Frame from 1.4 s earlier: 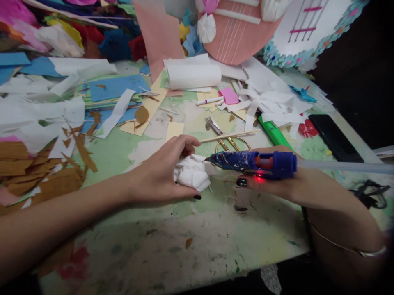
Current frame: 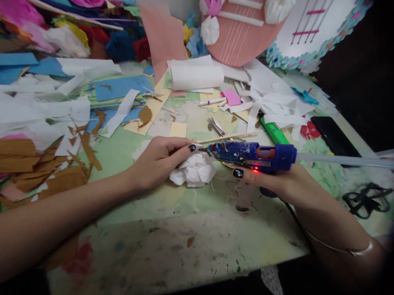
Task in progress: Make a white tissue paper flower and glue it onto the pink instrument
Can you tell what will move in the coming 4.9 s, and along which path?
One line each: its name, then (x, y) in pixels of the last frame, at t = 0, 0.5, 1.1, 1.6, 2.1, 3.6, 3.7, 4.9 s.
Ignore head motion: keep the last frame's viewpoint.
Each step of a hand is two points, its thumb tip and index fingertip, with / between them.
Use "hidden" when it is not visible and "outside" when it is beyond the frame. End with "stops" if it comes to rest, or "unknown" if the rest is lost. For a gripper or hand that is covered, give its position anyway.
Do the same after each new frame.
blue hot glue gun: (254, 155) (250, 160) (251, 159) (253, 158) (270, 154) (299, 147) (300, 148) (272, 161)
left hand: (195, 150)/(200, 156) (198, 146)/(190, 163) (196, 147)/(190, 163) (203, 166)/(203, 161) (200, 174)/(206, 153) (193, 170)/(197, 157) (188, 145)/(189, 151) (204, 147)/(204, 152)
right hand: (234, 173)/(230, 169) (233, 176)/(244, 171) (232, 173)/(253, 179) (234, 173)/(235, 173) (242, 172)/(242, 165) (256, 167)/(264, 166) (257, 166)/(264, 165) (249, 180)/(250, 177)

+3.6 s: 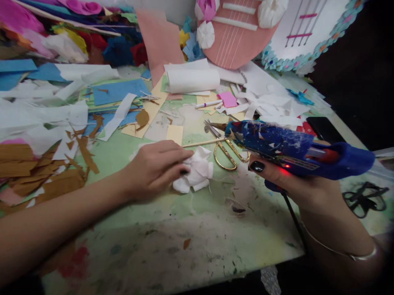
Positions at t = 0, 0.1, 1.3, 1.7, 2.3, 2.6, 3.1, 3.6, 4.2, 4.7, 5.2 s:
blue hot glue gun: (289, 148) (290, 149) (265, 162) (254, 162) (244, 161) (247, 158) (255, 153) (271, 148) (277, 145) (283, 144) (290, 140)
white tissue paper flower: (195, 171) (195, 171) (192, 172) (194, 176) (194, 177) (195, 177) (195, 177) (194, 179) (194, 184) (192, 185) (187, 188)
left hand: (188, 172)/(193, 159) (184, 147)/(185, 153) (200, 149)/(200, 154) (198, 149)/(196, 157) (199, 149)/(198, 158) (198, 148)/(199, 157) (199, 149)/(199, 158) (190, 175)/(202, 158) (191, 174)/(202, 169) (193, 171)/(199, 163) (188, 158)/(194, 156)
right hand: (249, 168)/(256, 167) (250, 167)/(257, 166) (242, 181)/(244, 179) unknown

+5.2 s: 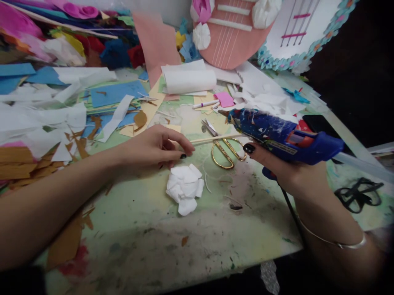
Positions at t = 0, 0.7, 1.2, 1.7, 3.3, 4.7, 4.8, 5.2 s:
blue hot glue gun: (282, 137) (296, 135) (248, 162) (238, 164) (240, 162) (261, 144) stops
white tissue paper flower: (185, 187) (184, 189) (188, 175) (189, 176) (190, 177) (186, 186) (186, 186) (185, 190)
left hand: (185, 157)/(191, 156) (190, 166)/(196, 171) (190, 145)/(187, 155) (191, 148)/(189, 157) (192, 148)/(191, 157) (169, 172)/(182, 175) (168, 173)/(182, 178) (166, 187)/(179, 190)
right hand: (246, 147)/(262, 156) (253, 148)/(262, 152) (232, 174)/(238, 175) (228, 177)/(232, 177) (228, 176)/(238, 179) (241, 156)/(258, 163) (240, 156)/(259, 164) (239, 157)/(250, 163)

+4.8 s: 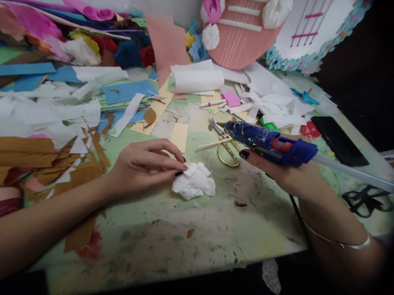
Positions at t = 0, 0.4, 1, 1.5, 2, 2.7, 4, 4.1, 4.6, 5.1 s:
blue hot glue gun: (268, 143) (268, 143) (268, 144) (269, 146) (272, 146) (266, 164) (243, 167) (244, 167) (243, 168) (262, 157)
left hand: (177, 168)/(190, 173) (174, 181)/(187, 184) (179, 159)/(191, 162) (196, 166)/(206, 178) (198, 163)/(207, 169) (196, 151)/(193, 158) (197, 152)/(194, 164) (197, 152)/(194, 164) (195, 150)/(192, 162) (191, 158)/(192, 162)
right hand: (246, 154)/(265, 162) (246, 155)/(257, 161) (245, 154)/(264, 162) (245, 156)/(267, 164) (247, 155)/(270, 164) (243, 177)/(251, 176) (233, 177)/(238, 179) (233, 177)/(239, 179) (235, 179)/(244, 182) (242, 167)/(257, 173)

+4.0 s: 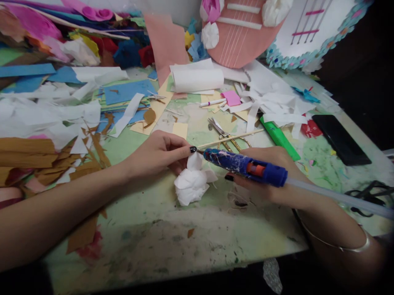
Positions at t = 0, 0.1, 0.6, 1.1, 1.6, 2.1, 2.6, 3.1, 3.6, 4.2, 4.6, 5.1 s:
blue hot glue gun: (244, 166) (244, 166) (243, 167) (262, 156) (246, 139) (232, 146) (233, 144) (233, 144) (233, 144) (235, 148) (246, 143) (279, 131)
white tissue paper flower: (193, 183) (193, 183) (192, 181) (189, 181) (186, 183) (186, 185) (187, 189) (187, 188) (190, 188) (189, 186) (188, 189) (193, 191)
left hand: (197, 151)/(194, 164) (197, 152)/(194, 164) (194, 150)/(192, 161) (191, 158)/(192, 162) (178, 164)/(185, 162) (178, 166)/(186, 163) (175, 176)/(187, 175) (177, 177)/(187, 179) (187, 176)/(190, 165) (188, 197)/(196, 161) (180, 202)/(199, 165) (201, 208)/(184, 179)
right hand: (233, 177)/(239, 179) (233, 177)/(240, 179) (235, 179)/(244, 181) (242, 166)/(258, 173) (234, 156)/(250, 152) (239, 157)/(242, 142) (221, 204)/(201, 197) (213, 208)/(194, 192) (215, 205)/(198, 192) (238, 166)/(245, 151) (256, 162)/(254, 149) (263, 155)/(263, 150)

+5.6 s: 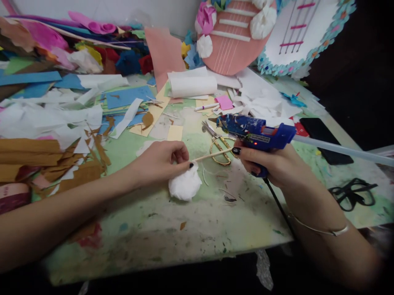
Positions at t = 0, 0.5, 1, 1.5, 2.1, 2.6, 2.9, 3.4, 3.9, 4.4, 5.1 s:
blue hot glue gun: (255, 134) (261, 134) (249, 138) (246, 141) (248, 142) (248, 142) (249, 148) (221, 170) stops
white tissue paper flower: (185, 182) (184, 181) (184, 178) (185, 183) (181, 190) (182, 187) (185, 178) stops
left hand: (189, 165)/(187, 165) (188, 162)/(188, 165) (181, 162)/(180, 161) (187, 167)/(188, 168) (186, 173)/(191, 173) (183, 170)/(190, 173) (182, 163)/(187, 163) stops
right hand: (236, 152)/(241, 153) (237, 152)/(242, 154) (230, 156)/(233, 155) (229, 159)/(232, 160) (229, 159)/(234, 160) (231, 161)/(234, 161) (230, 164)/(233, 158) (217, 180)/(227, 180) stops

